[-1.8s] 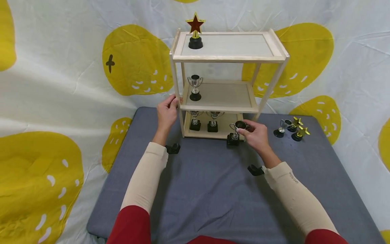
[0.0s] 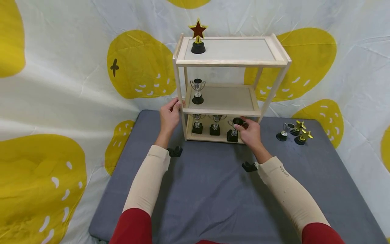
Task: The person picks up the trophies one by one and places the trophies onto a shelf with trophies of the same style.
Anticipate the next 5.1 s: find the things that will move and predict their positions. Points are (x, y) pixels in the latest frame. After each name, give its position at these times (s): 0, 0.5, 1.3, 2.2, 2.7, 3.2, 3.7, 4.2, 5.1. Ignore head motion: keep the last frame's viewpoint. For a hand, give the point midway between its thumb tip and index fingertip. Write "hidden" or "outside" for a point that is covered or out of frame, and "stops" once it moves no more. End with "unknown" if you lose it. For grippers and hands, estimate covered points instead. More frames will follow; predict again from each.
right hand: (241, 120) (241, 119) (241, 117) (241, 115) (241, 115) (242, 114) (242, 114) (251, 122) (283, 132)

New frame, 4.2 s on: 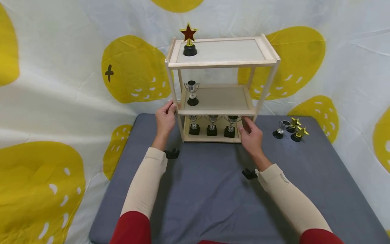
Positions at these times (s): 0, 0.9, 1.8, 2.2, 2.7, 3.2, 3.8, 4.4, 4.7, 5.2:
silver cup trophy with round black base: (281, 129) (281, 129) (281, 129) (281, 129) (280, 129) (279, 130) (277, 133) (275, 136) (273, 138) (271, 140)
right hand: (246, 121) (278, 130) (293, 122) (293, 122) (291, 121) (287, 124) (285, 126) (283, 130) (281, 132) (278, 134)

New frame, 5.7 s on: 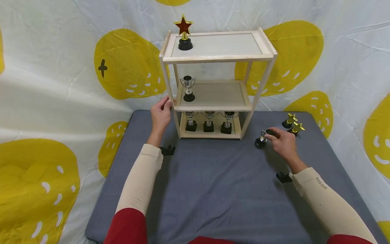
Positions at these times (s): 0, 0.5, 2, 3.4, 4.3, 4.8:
silver cup trophy with round black base: (263, 138) (258, 140) (240, 142) (228, 142) (220, 141) (216, 140)
right hand: (271, 133) (266, 134) (247, 136) (234, 137) (225, 135) (221, 135)

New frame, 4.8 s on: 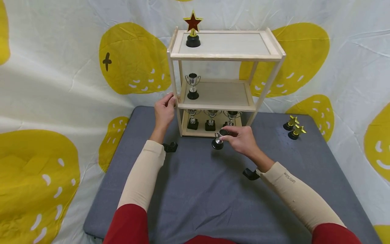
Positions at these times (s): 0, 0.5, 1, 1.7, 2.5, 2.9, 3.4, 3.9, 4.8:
silver cup trophy with round black base: (219, 139) (218, 137) (216, 134) (217, 128) (217, 119) (217, 112) (217, 105) (216, 99) (213, 89)
right hand: (224, 134) (222, 132) (221, 128) (222, 121) (222, 111) (221, 106) (220, 98) (219, 90) (216, 78)

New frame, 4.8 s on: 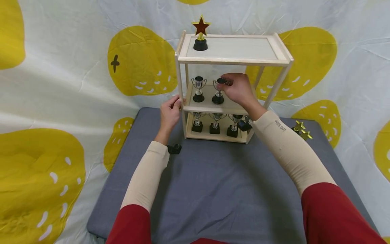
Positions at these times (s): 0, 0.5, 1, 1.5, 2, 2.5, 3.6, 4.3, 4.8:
right hand: (222, 81) (224, 80) (228, 83) (243, 96) (258, 113) (279, 120) (316, 127) (313, 134) (314, 136)

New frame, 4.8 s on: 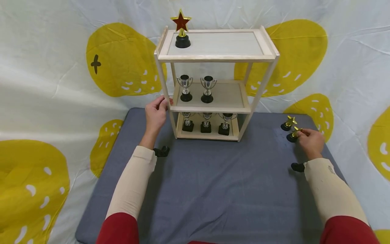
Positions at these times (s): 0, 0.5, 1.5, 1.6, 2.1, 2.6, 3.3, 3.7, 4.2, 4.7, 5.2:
gold star trophy with round black base: (294, 135) (293, 137) (285, 141) (284, 141) (280, 143) (275, 145) (268, 145) (261, 146) (254, 147) (245, 147) (239, 148)
right hand: (305, 132) (305, 133) (295, 138) (295, 138) (290, 139) (286, 141) (278, 143) (271, 143) (263, 144) (255, 144) (247, 144)

